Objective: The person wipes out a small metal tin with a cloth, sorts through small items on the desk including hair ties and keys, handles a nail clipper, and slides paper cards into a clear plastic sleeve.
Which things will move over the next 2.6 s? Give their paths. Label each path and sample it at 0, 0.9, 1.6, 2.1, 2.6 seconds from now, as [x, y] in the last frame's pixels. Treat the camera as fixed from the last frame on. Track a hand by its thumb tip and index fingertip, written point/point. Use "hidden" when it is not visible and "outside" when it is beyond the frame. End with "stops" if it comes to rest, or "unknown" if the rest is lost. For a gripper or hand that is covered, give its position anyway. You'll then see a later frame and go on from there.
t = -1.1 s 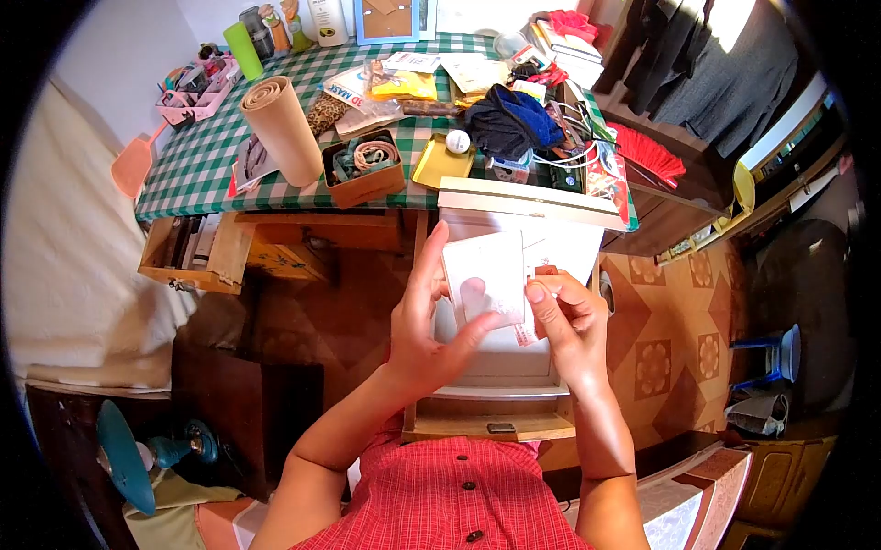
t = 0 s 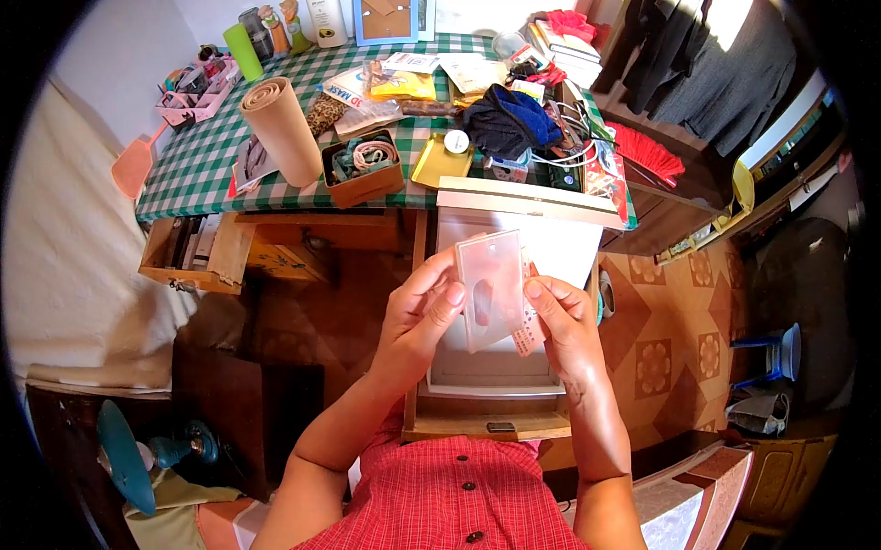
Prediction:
clear plastic card sleeve: [491, 289] [488, 283] [493, 266] [495, 262] [470, 266]
paper cards with red print: [529, 316] [535, 286] [545, 273] [538, 274] [503, 257]
left hand: [462, 287]/[474, 244] [482, 301]/[472, 243] [468, 286]/[451, 266] [480, 283]/[469, 260] [469, 257]/[474, 255]
right hand: [533, 286]/[512, 285] [531, 296]/[522, 290] [528, 299]/[530, 280] [533, 286]/[527, 281] [502, 293]/[504, 284]

